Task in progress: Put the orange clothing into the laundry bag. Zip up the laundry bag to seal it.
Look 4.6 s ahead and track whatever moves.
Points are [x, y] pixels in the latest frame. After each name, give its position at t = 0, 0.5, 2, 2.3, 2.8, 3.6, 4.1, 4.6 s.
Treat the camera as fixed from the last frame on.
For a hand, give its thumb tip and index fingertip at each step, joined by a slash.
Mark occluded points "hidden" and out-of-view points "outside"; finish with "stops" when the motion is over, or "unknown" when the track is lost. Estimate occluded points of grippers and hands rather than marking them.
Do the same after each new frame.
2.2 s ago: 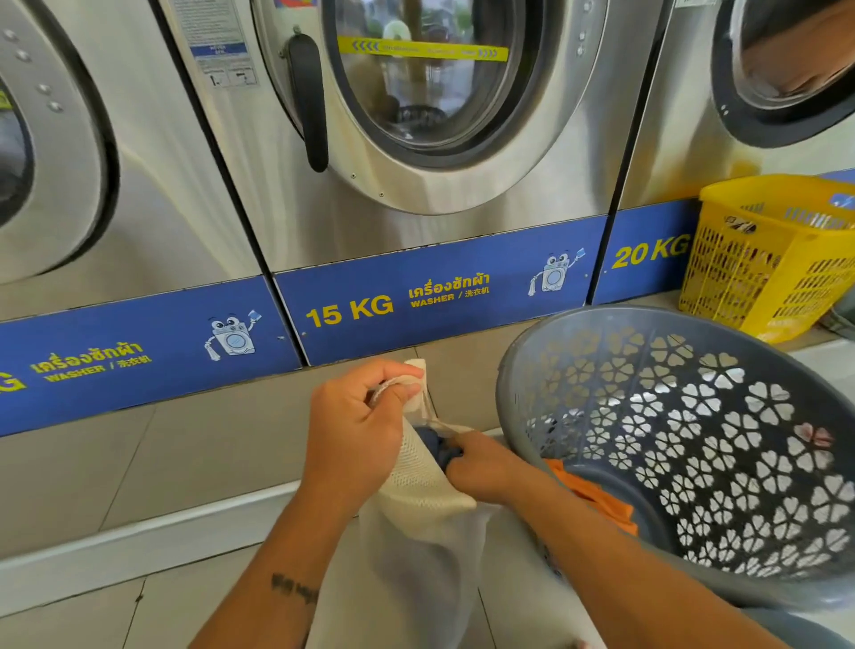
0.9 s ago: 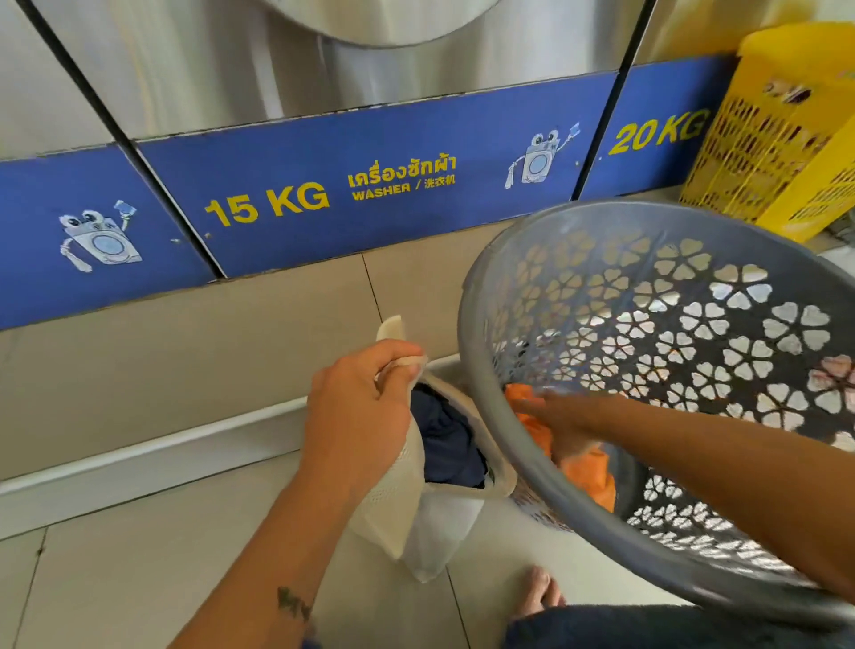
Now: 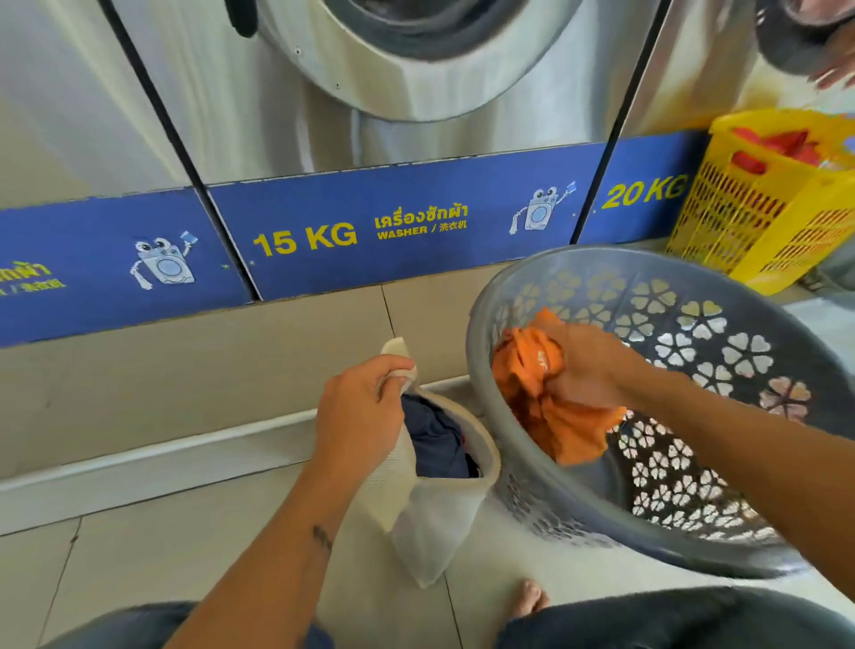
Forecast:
white mesh laundry bag: [425, 495] [370, 576] [303, 567] [293, 591] [311, 558] [299, 548] [325, 538] [314, 565]
dark blue clothing: [436, 439] [355, 490] hidden hidden hidden hidden hidden hidden
orange clothing: [548, 395] [381, 421] [330, 503] [299, 513] [335, 490] [313, 457] [330, 473] [334, 517]
left hand: [395, 371]/[414, 366] [313, 419]/[328, 432] [286, 409]/[305, 398] [291, 415]/[310, 406] [268, 401]/[288, 388] [252, 423]/[291, 390] [270, 424]/[304, 397] [288, 407]/[294, 388]
right hand: [547, 389]/[533, 345] [385, 420]/[392, 370] [334, 493]/[345, 452] [278, 485]/[253, 474] [326, 460]/[312, 433] [316, 483]/[311, 490] [370, 434]/[363, 432] [348, 451]/[338, 462]

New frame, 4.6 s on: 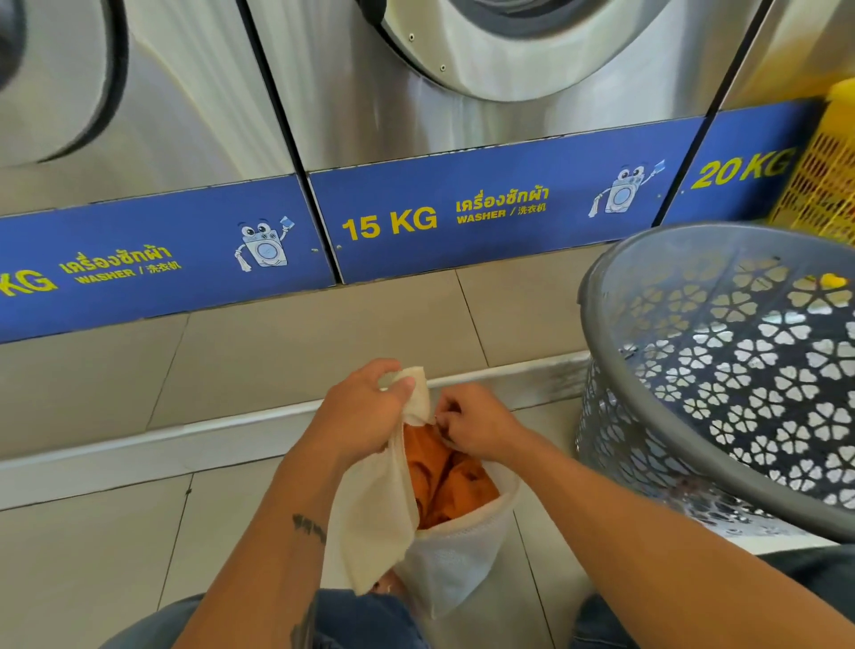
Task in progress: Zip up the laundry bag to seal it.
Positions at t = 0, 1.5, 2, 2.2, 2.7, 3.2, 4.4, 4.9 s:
white mesh laundry bag: [427, 522] [421, 504] [437, 504] [446, 512] [434, 493] [431, 477] [473, 593] [468, 585]
orange clothing: [445, 479] [438, 535] [426, 491] [420, 496] hidden hidden hidden hidden
left hand: [406, 373]/[405, 357] [405, 396]/[405, 400] [423, 427]/[444, 411] [444, 440]/[466, 422] [428, 390]/[444, 399] [423, 486]/[420, 471] [463, 496]/[480, 494] [441, 475]/[456, 473]
right hand: [447, 421]/[439, 431] [455, 446]/[454, 455] [466, 444]/[462, 448] [470, 457]/[465, 462] [441, 482]/[439, 489] [455, 473]/[446, 481] [479, 489]/[470, 503] [474, 507]/[462, 519]

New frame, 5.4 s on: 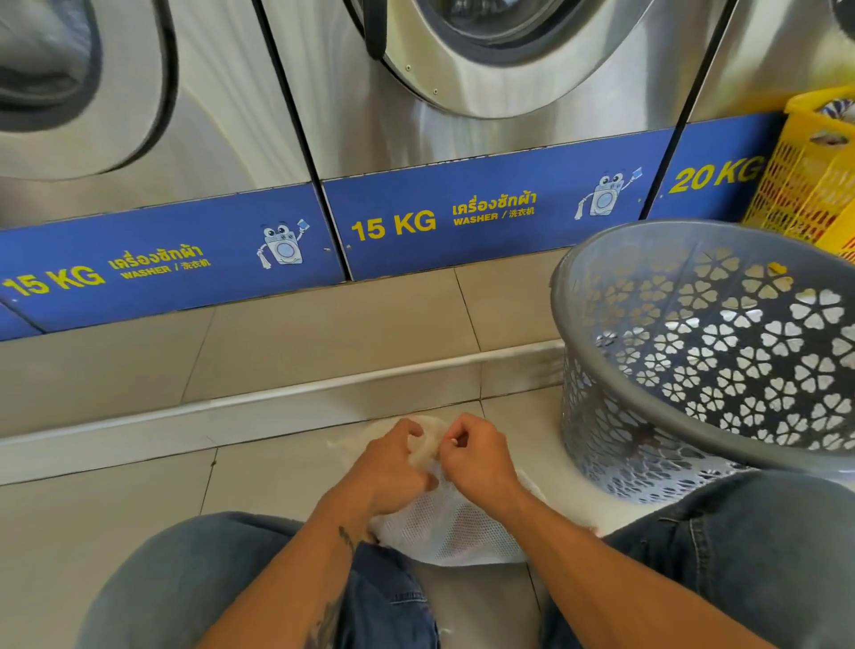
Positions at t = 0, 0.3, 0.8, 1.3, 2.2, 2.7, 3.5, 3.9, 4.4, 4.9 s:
left hand: [439, 481]/[427, 436] [428, 472]/[434, 441] [433, 477]/[435, 475] [436, 488]/[443, 480] [430, 485]/[441, 473] [433, 484]/[441, 445] [421, 459]/[424, 443] [424, 462]/[432, 441] [433, 445]/[432, 456] [435, 452]/[438, 444]
right hand: [448, 447]/[444, 449] [447, 460]/[439, 456] [446, 463]/[438, 445] [444, 463]/[439, 451] [448, 457]/[436, 454] [447, 453]/[439, 441] [437, 481]/[429, 464] [451, 464]/[438, 453] [438, 473]/[434, 459] [442, 493]/[427, 477]

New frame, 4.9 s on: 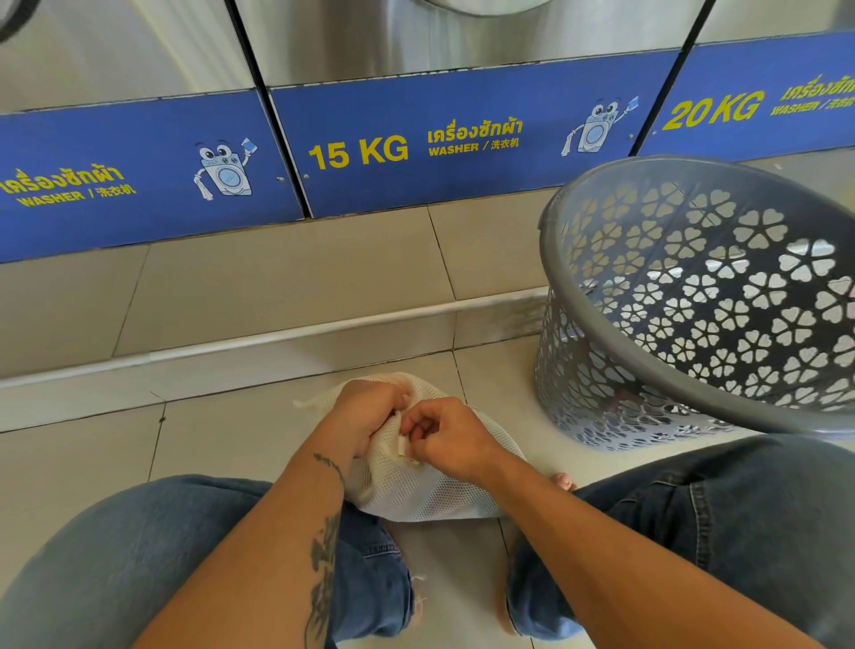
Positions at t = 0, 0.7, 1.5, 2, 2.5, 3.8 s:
white mesh laundry bag: [417, 474] [421, 455] [407, 437] [372, 433] [399, 465] [382, 223]
left hand: [407, 411]/[411, 401] [375, 383]/[383, 373] [362, 355]/[364, 340] [337, 437]/[315, 450] [396, 431]/[356, 390] [360, 247]/[366, 242]
right hand: [415, 453]/[400, 438] [399, 438]/[398, 449] [421, 447]/[415, 449] [429, 389]/[423, 366] [421, 420]/[423, 426] [410, 212]/[402, 188]

